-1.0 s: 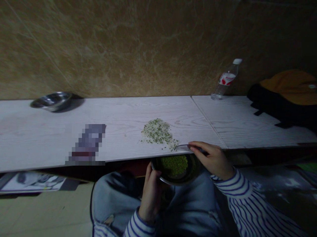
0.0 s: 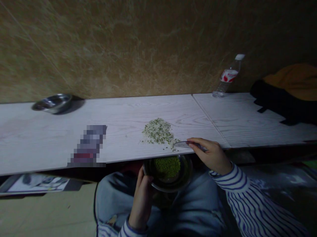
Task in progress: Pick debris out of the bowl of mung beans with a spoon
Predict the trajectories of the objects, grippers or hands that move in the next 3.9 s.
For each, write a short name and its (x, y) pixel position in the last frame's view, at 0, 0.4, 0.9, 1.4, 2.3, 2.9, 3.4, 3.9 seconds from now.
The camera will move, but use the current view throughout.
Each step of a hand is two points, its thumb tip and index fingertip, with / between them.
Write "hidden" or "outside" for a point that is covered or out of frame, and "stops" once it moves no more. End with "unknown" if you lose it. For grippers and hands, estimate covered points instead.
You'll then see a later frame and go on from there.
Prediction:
small metal spoon: (188, 143) (190, 146) (187, 146) (187, 145) (184, 140) (182, 144) (182, 141) (181, 141)
right hand: (192, 145)/(187, 141) (194, 147)/(188, 144) (190, 147)/(184, 144) (190, 146)/(185, 143) (186, 141)/(182, 137) (185, 145)/(180, 143) (186, 142)/(181, 139) (184, 143)/(179, 139)

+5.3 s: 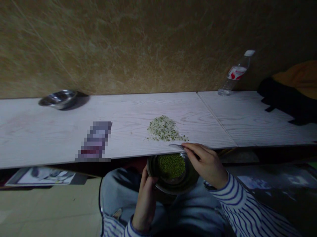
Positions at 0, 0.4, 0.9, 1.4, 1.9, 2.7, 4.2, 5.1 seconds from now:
steel bowl of green mung beans: (173, 171) (171, 172) (175, 170) (180, 170) (182, 170) stops
small metal spoon: (183, 147) (187, 145) (176, 130) (193, 123) (193, 122) (188, 134) (199, 142) (198, 138)
left hand: (157, 175)/(153, 160) (156, 175)/(153, 162) (161, 172)/(155, 159) (164, 171)/(159, 158) (166, 172)/(160, 158) stops
right hand: (187, 151)/(179, 147) (192, 148)/(186, 145) (180, 132)/(174, 129) (195, 126)/(192, 122) (195, 125)/(191, 120) (191, 135)/(187, 132) (202, 143)/(197, 140) (201, 140)/(196, 137)

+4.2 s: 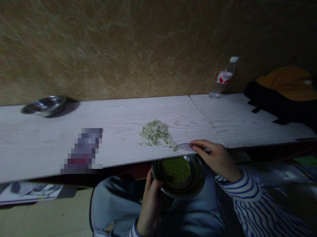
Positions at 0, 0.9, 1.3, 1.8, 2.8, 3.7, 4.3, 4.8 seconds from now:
small metal spoon: (191, 145) (190, 141) (189, 146) (183, 135) (183, 144) (185, 144) (183, 146) (181, 137)
right hand: (194, 147)/(189, 144) (193, 143)/(188, 140) (193, 147)/(188, 145) (185, 137)/(180, 134) (186, 145)/(180, 143) (189, 146)/(183, 144) (186, 147)/(180, 144) (184, 139)/(179, 136)

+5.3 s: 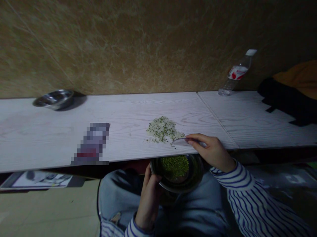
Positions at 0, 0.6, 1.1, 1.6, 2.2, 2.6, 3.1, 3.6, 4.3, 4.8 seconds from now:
steel bowl of green mung beans: (177, 171) (173, 171) (169, 174) (173, 174) (170, 174) (169, 174) (171, 173) (172, 173) stops
small metal spoon: (186, 139) (181, 143) (186, 141) (183, 124) (173, 129) (172, 134) (172, 137) (183, 136) (188, 140) (190, 144)
left hand: (161, 174)/(157, 160) (157, 175)/(153, 160) (153, 177)/(150, 163) (155, 178)/(152, 163) (154, 176)/(150, 162) (153, 177)/(150, 161) (155, 177)/(151, 161) (155, 177)/(151, 162) stops
right hand: (189, 141)/(184, 138) (185, 145)/(178, 142) (189, 145)/(183, 141) (186, 128)/(182, 124) (177, 131)/(171, 128) (175, 135)/(169, 133) (176, 139)/(170, 137) (187, 139)/(181, 136) (192, 142)/(187, 139) (195, 146)/(189, 143)

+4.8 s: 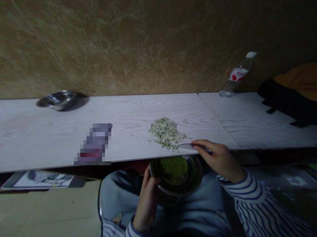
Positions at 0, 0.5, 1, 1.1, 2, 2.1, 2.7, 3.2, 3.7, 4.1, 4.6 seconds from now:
small metal spoon: (192, 145) (192, 147) (190, 145) (190, 144) (187, 148) (186, 148) (186, 146) (184, 135) (183, 143) (183, 144) (180, 144)
right hand: (197, 147)/(190, 144) (196, 148)/(190, 146) (194, 147)/(188, 144) (194, 146)/(188, 144) (191, 149)/(185, 146) (191, 150)/(184, 147) (189, 148)/(183, 145) (187, 138)/(182, 134) (187, 144)/(182, 141) (187, 145)/(181, 142) (184, 146)/(178, 143)

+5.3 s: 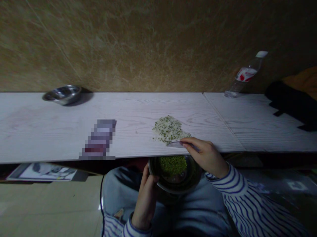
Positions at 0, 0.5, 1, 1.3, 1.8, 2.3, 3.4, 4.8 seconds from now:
small metal spoon: (181, 142) (182, 130) (179, 136) (182, 141) (188, 144) (185, 144) (177, 148) (184, 138)
right hand: (186, 144)/(179, 141) (186, 133)/(181, 129) (184, 138)/(178, 134) (187, 142)/(181, 139) (193, 146)/(186, 143) (190, 147)/(184, 144) (184, 149)/(177, 145) (189, 141)/(183, 137)

